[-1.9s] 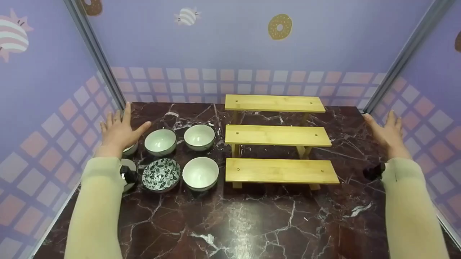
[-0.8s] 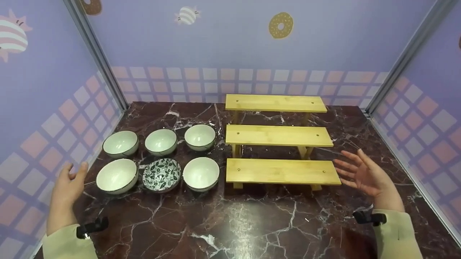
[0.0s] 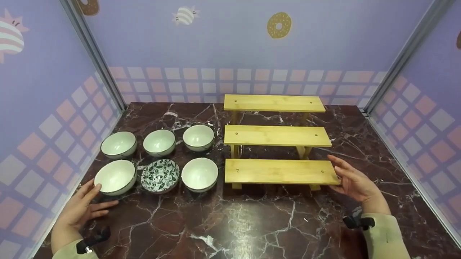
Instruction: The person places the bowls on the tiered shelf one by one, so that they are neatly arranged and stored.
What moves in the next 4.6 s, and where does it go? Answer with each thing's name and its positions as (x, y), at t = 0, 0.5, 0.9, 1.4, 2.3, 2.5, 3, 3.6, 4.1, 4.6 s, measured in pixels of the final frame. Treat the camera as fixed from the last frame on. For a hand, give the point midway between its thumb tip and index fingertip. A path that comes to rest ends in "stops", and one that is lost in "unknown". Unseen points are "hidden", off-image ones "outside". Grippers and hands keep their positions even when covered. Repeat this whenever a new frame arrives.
white bowl with dark rim: (116, 178) (116, 178) (116, 178) (116, 178) (115, 177) (116, 175) (136, 160) (175, 133) (213, 116) (241, 99)
left hand: (96, 178) (100, 175) (99, 174) (100, 175) (97, 174) (98, 172) (119, 154) (158, 127) (197, 110) (224, 92)

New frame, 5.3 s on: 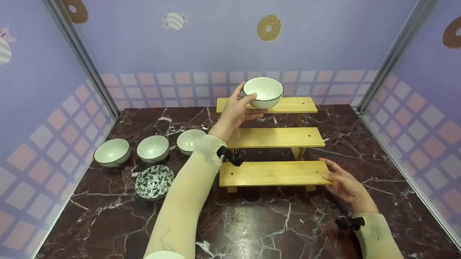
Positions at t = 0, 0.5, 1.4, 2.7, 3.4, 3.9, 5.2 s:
white bowl with dark rim: (263, 92) (274, 92) (281, 94) stops
left hand: (248, 85) (260, 85) (267, 87) (262, 92) (252, 101) (231, 110) (137, 151)

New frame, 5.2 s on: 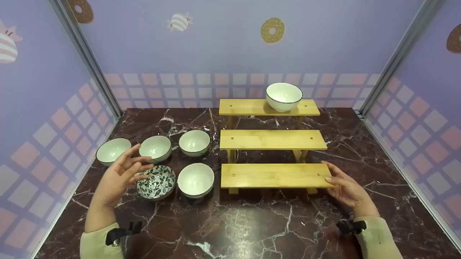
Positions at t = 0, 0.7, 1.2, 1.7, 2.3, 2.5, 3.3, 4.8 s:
leaf-patterned bowl: (156, 183) (156, 183) (156, 183) (156, 182) (156, 183) (156, 183) (154, 182) (171, 150)
left hand: (140, 151) (124, 165) (134, 172) (141, 173) (144, 175) (144, 176) (141, 175) (157, 145)

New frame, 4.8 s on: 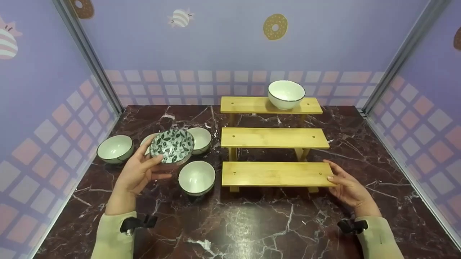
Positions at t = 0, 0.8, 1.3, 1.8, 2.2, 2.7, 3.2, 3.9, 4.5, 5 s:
leaf-patterned bowl: (172, 147) (206, 110) (223, 94) (239, 90) (246, 92) stops
left hand: (158, 142) (190, 104) (208, 88) (226, 83) (233, 85) (234, 87) (234, 87) (229, 90) (225, 96) (219, 102)

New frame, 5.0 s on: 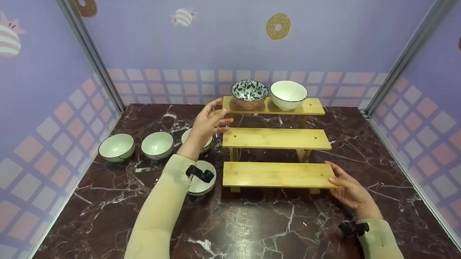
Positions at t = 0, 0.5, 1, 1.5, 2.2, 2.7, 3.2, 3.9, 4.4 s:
left hand: (221, 102) (210, 112) (197, 129) (179, 149) (182, 166) (187, 170) (188, 170) (187, 170) (184, 168)

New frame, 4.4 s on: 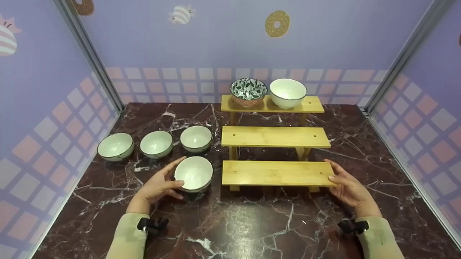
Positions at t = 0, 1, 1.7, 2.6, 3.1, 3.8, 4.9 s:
white bowl with dark rim: (194, 174) (207, 153) (242, 132) (282, 126) (292, 126) stops
left hand: (183, 167) (194, 146) (228, 124) (269, 117) (280, 117) (281, 117) (271, 122)

